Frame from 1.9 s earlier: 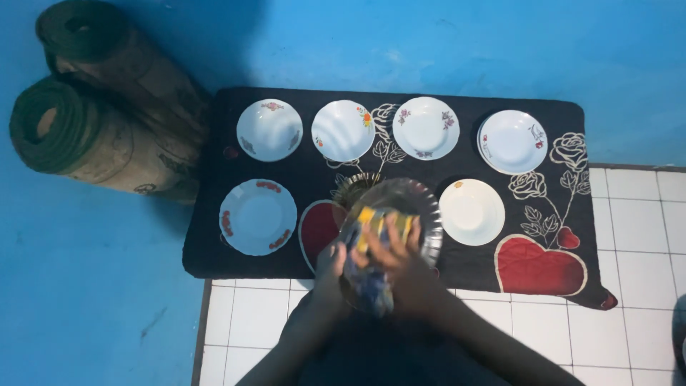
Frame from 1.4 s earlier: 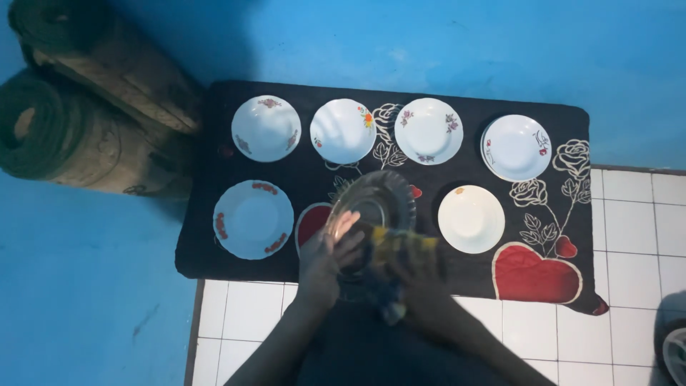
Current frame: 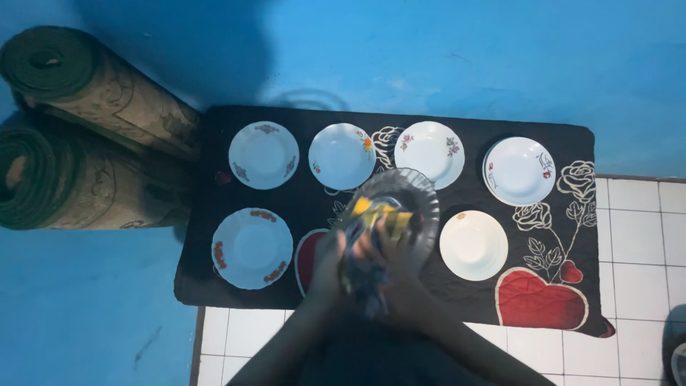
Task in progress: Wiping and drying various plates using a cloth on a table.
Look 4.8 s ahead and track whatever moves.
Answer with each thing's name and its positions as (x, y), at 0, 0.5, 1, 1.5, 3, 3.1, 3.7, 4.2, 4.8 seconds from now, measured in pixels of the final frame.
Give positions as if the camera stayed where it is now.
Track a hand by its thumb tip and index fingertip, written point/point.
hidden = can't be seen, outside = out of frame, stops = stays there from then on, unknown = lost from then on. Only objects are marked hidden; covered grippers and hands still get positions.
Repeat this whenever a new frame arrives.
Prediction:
clear glass plate: (388, 232) (384, 249) (364, 226) (388, 233) (375, 228) (375, 232) (396, 272) (390, 252) (400, 286)
yellow and blue checkered cloth: (375, 242) (417, 218) (396, 244) (383, 235) (381, 261) (404, 249) (424, 214) (442, 270) (473, 274)
left hand: (335, 235)/(361, 228) (349, 243)/(374, 227) (320, 222)/(339, 207) (353, 233)/(368, 227) (322, 229)/(347, 208) (322, 232)/(348, 211) (360, 274)/(377, 238) (355, 284)/(362, 236) (362, 272)/(383, 258)
right hand: (367, 274)/(362, 236) (406, 248)/(404, 202) (418, 284)/(386, 247) (385, 226)/(376, 222) (374, 311)/(361, 269) (405, 306)/(382, 253) (416, 245)/(428, 192) (424, 273)/(418, 265) (451, 290)/(447, 280)

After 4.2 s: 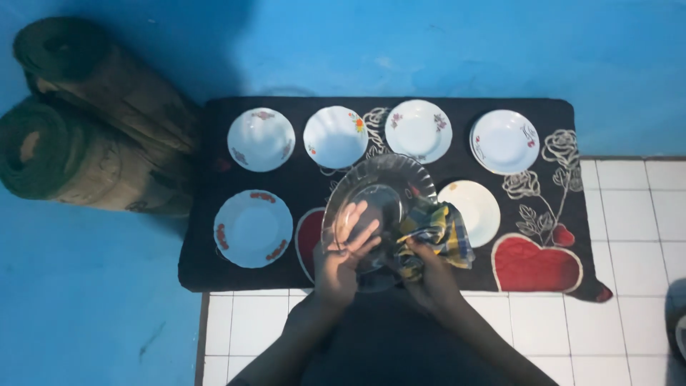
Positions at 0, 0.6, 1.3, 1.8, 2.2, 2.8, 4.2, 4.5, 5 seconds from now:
clear glass plate: (378, 221) (391, 254) (412, 221) (414, 251) (427, 221) (407, 232) (375, 192) (367, 211) (375, 188)
yellow and blue checkered cloth: (431, 238) (462, 241) (451, 255) (480, 245) (474, 249) (473, 237) (435, 215) stops
left hand: (343, 245)/(349, 205) (350, 236)/(373, 227) (374, 250)/(382, 220) (376, 228)/(386, 222) (381, 238)/(395, 214) (366, 220)/(381, 216) (327, 198)/(334, 183) (321, 193)/(342, 182) (337, 202)/(334, 178)
right hand: (414, 242)/(409, 236) (441, 257)/(437, 250) (433, 263)/(428, 257) (459, 261)/(448, 263) (456, 252)/(450, 249) (450, 250)/(446, 242) (415, 215)/(407, 214) (409, 221)/(403, 223) (411, 211)/(405, 209)

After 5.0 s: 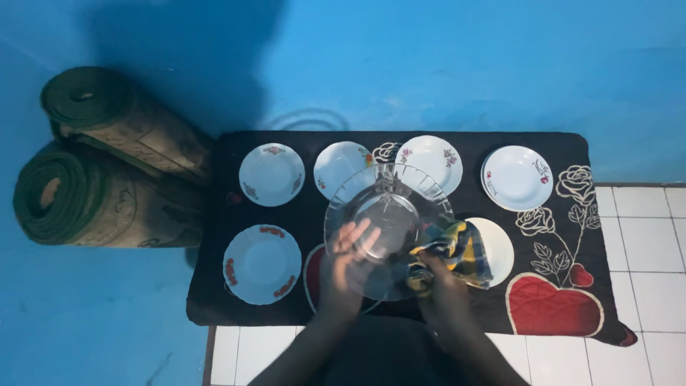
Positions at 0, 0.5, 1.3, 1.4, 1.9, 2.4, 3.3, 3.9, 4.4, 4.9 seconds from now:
clear glass plate: (389, 231) (390, 240) (390, 248) (395, 235) (386, 257) (394, 233) (390, 228) (384, 248) (392, 231) (390, 256)
yellow and blue checkered cloth: (448, 255) (467, 252) (464, 252) (469, 261) (459, 254) (449, 264) (452, 257) (453, 244) (453, 253) (456, 264)
left hand: (352, 247)/(350, 222) (351, 246)/(359, 221) (356, 237)/(365, 220) (370, 251)/(373, 233) (326, 209)/(346, 201) (370, 248)/(373, 227) (359, 244)/(355, 224) (343, 233)/(358, 220) (349, 239)/(342, 218) (342, 235)/(357, 220)
right hand: (426, 253)/(420, 250) (434, 258)/(424, 263) (428, 276)/(425, 256) (425, 267)/(422, 259) (437, 265)/(431, 262) (433, 264)/(424, 259) (433, 255)/(427, 255) (431, 255)/(425, 252) (430, 254)/(421, 251) (429, 267)/(420, 264)

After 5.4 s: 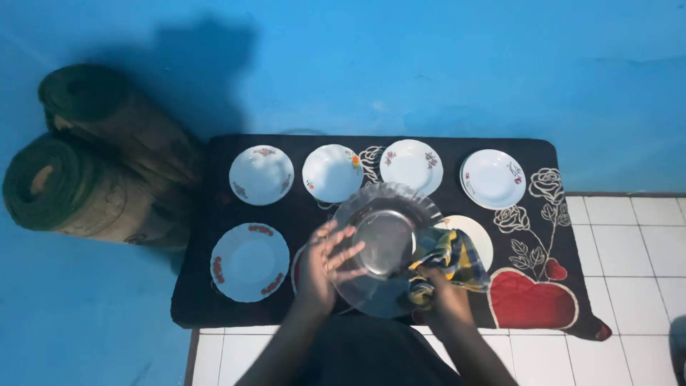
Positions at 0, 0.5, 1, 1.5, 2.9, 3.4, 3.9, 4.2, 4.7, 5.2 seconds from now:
clear glass plate: (386, 249) (388, 262) (382, 288) (380, 250) (374, 245) (378, 214) (383, 219) (380, 209) (381, 213) (380, 219)
yellow and blue checkered cloth: (446, 263) (447, 285) (446, 273) (437, 271) (440, 241) (436, 233) (443, 239) (436, 227) stops
left hand: (322, 236)/(333, 224) (350, 262)/(349, 240) (338, 247)/(349, 237) (344, 261)/(338, 235) (332, 217)/(352, 209) (327, 211)/(335, 192) (346, 213)/(350, 196) (332, 203)/(339, 188) (344, 196)/(352, 181) (313, 181)/(337, 180)
right hand: (430, 271)/(420, 274) (430, 281)/(421, 277) (429, 283)/(422, 280) (421, 274)/(410, 270) (419, 249)/(414, 251) (415, 239)/(408, 236) (421, 237)/(420, 233) (416, 231)/(416, 224) (423, 230)/(418, 227) (421, 231)/(415, 230)

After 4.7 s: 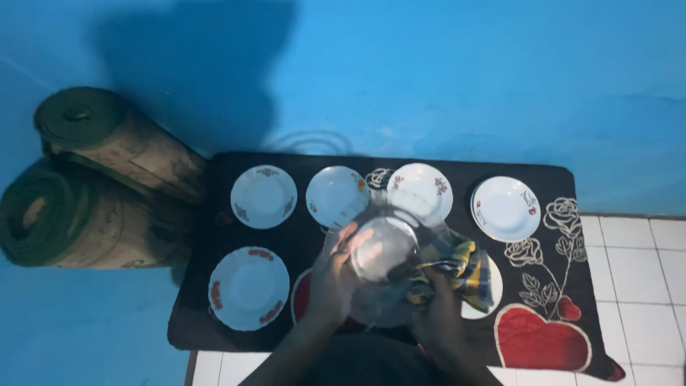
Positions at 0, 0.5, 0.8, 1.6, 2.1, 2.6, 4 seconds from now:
clear glass plate: (386, 258) (385, 266) (384, 273) (382, 289) (388, 296) (392, 312) (368, 301)
yellow and blue checkered cloth: (450, 271) (450, 271) (452, 283) (454, 292) (460, 301) (453, 333) (458, 285)
left hand: (347, 246)/(355, 226) (314, 230)/(340, 224) (352, 261)/(360, 238) (352, 274)/(361, 250) (309, 274)/(338, 256) (357, 312)/(362, 281) (314, 287)/(342, 285)
right hand: (431, 274)/(426, 270) (428, 278)/(423, 274) (433, 283)/(426, 279) (425, 301)/(419, 295) (437, 308)/(431, 304) (431, 330)/(424, 326) (459, 304)/(450, 297)

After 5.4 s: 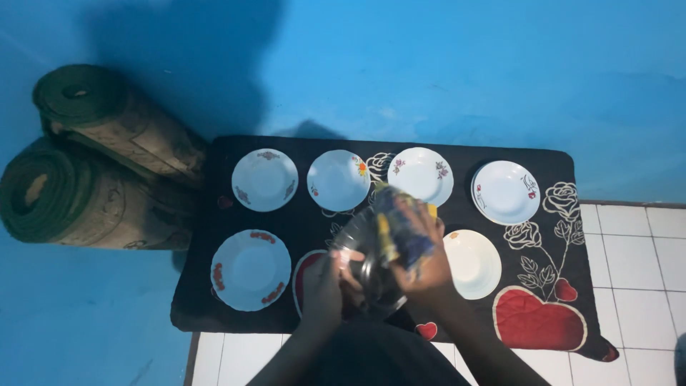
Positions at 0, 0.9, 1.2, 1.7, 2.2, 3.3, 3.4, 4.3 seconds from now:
clear glass plate: (371, 259) (374, 256) (359, 223) (376, 258) (373, 245) (361, 242) (366, 243) (367, 256)
yellow and blue checkered cloth: (402, 227) (386, 233) (389, 265) (402, 233) (428, 251) (405, 254) (389, 270) (380, 279)
left hand: (332, 254)/(354, 262) (344, 250)/(361, 249) (299, 228)/(330, 225) (340, 248)/(366, 251) (313, 240)/(343, 243) (303, 237)/(334, 237) (309, 240)/(338, 239) (311, 245)/(340, 243)
right hand: (384, 261)/(391, 228) (359, 272)/(365, 234) (371, 282)/(383, 269) (381, 254)/(392, 219) (418, 261)/(434, 232) (400, 247)/(410, 231) (376, 282)/(371, 271) (371, 296)/(365, 282)

